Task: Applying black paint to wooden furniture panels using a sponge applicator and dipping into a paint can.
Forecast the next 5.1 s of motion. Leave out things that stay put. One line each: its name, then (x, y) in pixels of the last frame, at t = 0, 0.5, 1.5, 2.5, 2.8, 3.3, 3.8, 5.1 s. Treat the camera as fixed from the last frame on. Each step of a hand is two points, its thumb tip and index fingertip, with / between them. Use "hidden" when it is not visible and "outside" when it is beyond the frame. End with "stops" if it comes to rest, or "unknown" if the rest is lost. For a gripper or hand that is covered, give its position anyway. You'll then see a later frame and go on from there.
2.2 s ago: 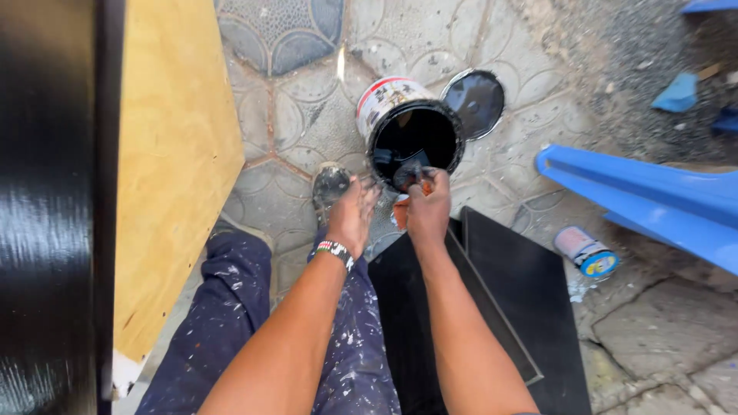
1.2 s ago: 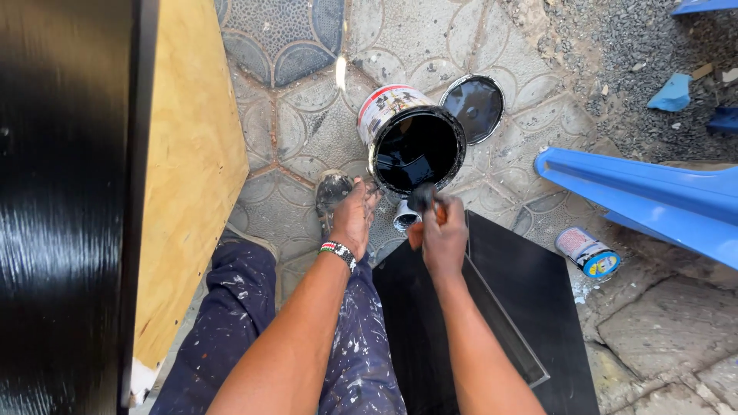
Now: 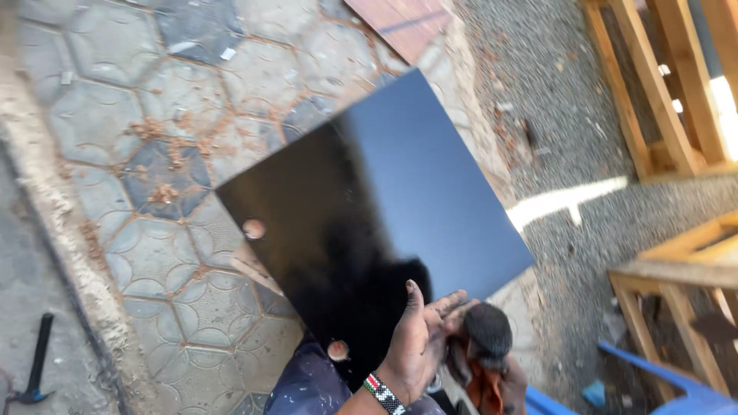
orange cloth sponge applicator with black tip: (487, 349) (531, 303) (531, 142) (500, 149) (498, 147) (505, 151) (500, 152) (523, 156)
left hand: (405, 285)/(467, 293) (402, 277)/(465, 262) (251, 287)/(274, 305) (275, 288)/(301, 310) (270, 290)/(299, 312) (272, 294)/(302, 313) (269, 291)/(295, 321) (261, 302)/(292, 312)
right hand: (484, 362)/(468, 356) (529, 304)/(506, 287) (517, 147)/(504, 145) (485, 157)/(489, 166) (484, 154)/(477, 170) (486, 157)/(491, 161) (488, 154)/(482, 161) (516, 169)/(506, 166)

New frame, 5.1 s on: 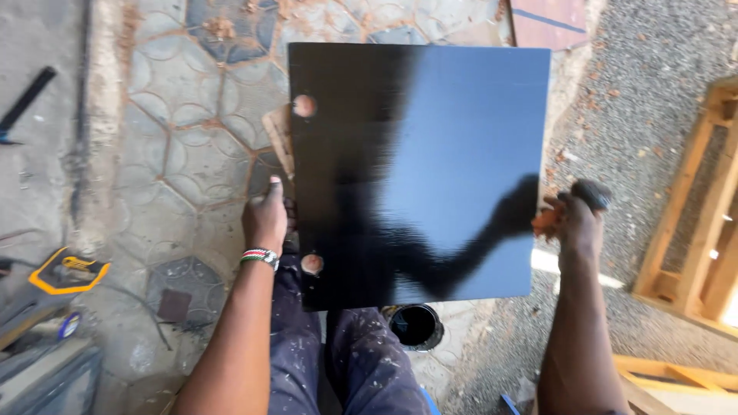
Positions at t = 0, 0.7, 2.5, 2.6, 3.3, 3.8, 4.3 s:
orange cloth sponge applicator with black tip: (580, 202) (587, 191) outside outside outside outside (728, 284)
glossy black panel with two hinge holes: (415, 176) (428, 202) outside outside outside outside outside
left hand: (272, 179)/(292, 206) (302, 200)/(308, 224) (521, 278)/(546, 283) (524, 299)/(544, 296) (612, 249)/(631, 229) (668, 209)/(680, 210) (697, 101)/(707, 102)
right hand: (567, 209)/(556, 202) (572, 182)/(562, 191) outside outside outside outside/(730, 413) (733, 282)/(732, 272)

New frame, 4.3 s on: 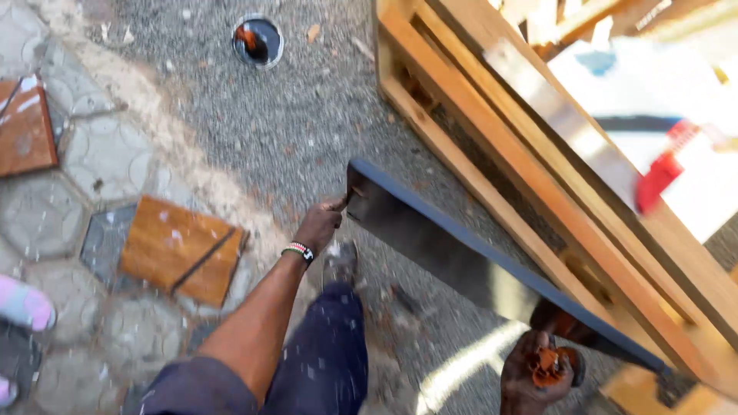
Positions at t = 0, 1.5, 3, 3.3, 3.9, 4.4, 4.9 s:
orange cloth sponge applicator with black tip: (558, 367) (427, 261) outside outside outside outside outside
glossy black panel with two hinge holes: (490, 271) (402, 124) (402, 124) (402, 124) (402, 124) (402, 124) hidden
left hand: (337, 217)/(354, 193) (317, 251)/(313, 255) outside outside outside outside outside
right hand: (565, 348)/(551, 342) (412, 260)/(411, 255) outside outside outside outside outside

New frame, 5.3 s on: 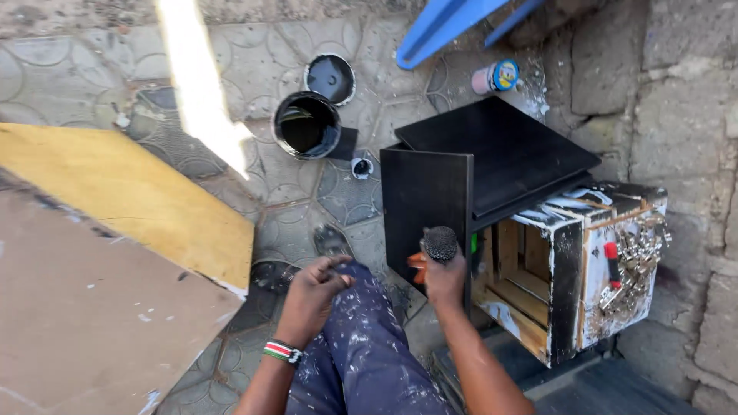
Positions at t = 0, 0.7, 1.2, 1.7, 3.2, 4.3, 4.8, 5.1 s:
orange cloth sponge applicator with black tip: (435, 249) (511, 268) (533, 247) (539, 231) (570, 189) (571, 167) (704, 282) (611, 240)
plain matte black panel: (507, 150) (507, 150) (507, 150) (507, 150) (513, 150) (532, 144) (646, 175) (553, 164)
left hand: (348, 276)/(349, 254) (398, 291)/(399, 284) (456, 273)/(457, 266) (486, 269)/(482, 253) (493, 198)/(473, 210) (489, 191)/(480, 199) (512, 176)/(519, 176) (377, 170)/(387, 173)
right hand: (419, 241)/(420, 248) (491, 260)/(497, 260) (521, 240)/(518, 232) (533, 219)/(524, 217) (574, 169)/(569, 178) (546, 160)/(558, 166) (684, 249)/(689, 266) unknown

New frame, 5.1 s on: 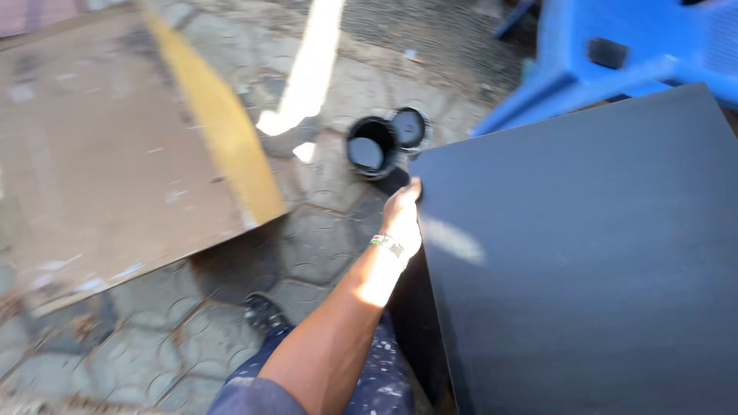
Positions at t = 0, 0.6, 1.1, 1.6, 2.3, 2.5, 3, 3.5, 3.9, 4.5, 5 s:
orange cloth sponge applicator with black tip: (630, 360) (421, 136) outside (250, 148) (291, 278) (283, 289) (297, 274) (330, 263) (366, 222) (352, 185) (334, 254)
plain matte black panel: (588, 265) (236, 168) (183, 111) (158, 128) (185, 159) (184, 167) (168, 185) (183, 198) stops
dark sandpaper sheet: (393, 181) (393, 181) (393, 181) (393, 181) (393, 181) (393, 181) (393, 181) (393, 181) (393, 181) (412, 175) (357, 270)
left hand: (414, 185)/(421, 197) (100, 343)/(150, 318) (210, 266)/(234, 273) (224, 296)/(221, 289) (205, 281)/(213, 277) (209, 286)/(212, 279) (202, 285)/(216, 286) (344, 256)/(351, 265) (376, 224)/(374, 227) (357, 177)/(361, 179) (347, 264)/(343, 258)

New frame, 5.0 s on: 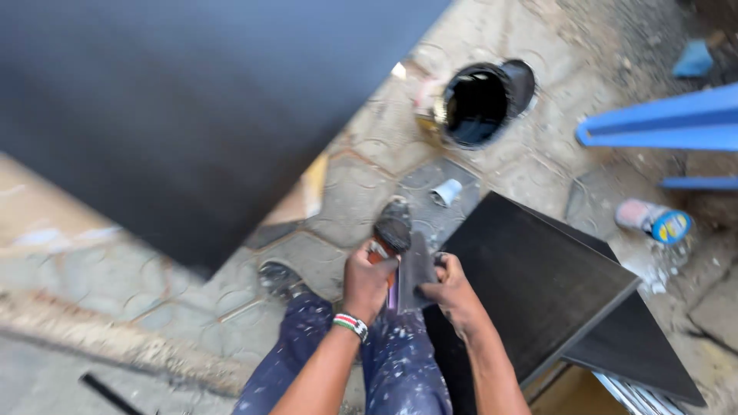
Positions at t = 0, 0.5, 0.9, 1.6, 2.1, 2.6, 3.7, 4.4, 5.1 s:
orange cloth sponge applicator with black tip: (386, 240) (157, 331) (70, 137) (96, 146) (100, 164) (100, 157) (91, 164) (91, 165) (73, 173)
plain matte black panel: (184, 98) (184, 98) (163, 138) (154, 117) (155, 130) (153, 107) (128, 104) (113, 101) (78, 106)
dark sandpaper sheet: (415, 274) (304, 341) (190, 286) (188, 299) (222, 330) (194, 278) (197, 318) (190, 315) (200, 309)
left hand: (401, 258)/(397, 249) (182, 340)/(178, 314) (82, 150)/(63, 151) (104, 164)/(56, 147) (99, 175)/(56, 164) (109, 175)/(61, 159) (98, 180)/(56, 178) (95, 180)/(56, 176) (61, 178)/(41, 181)
right hand: (417, 288)/(424, 262) (316, 320)/(315, 293) (190, 264)/(211, 258) (210, 268)/(232, 287) (249, 305)/(274, 323) (220, 298)/(219, 233) (231, 300)/(257, 251) (203, 290)/(221, 278) (211, 282)/(218, 273)

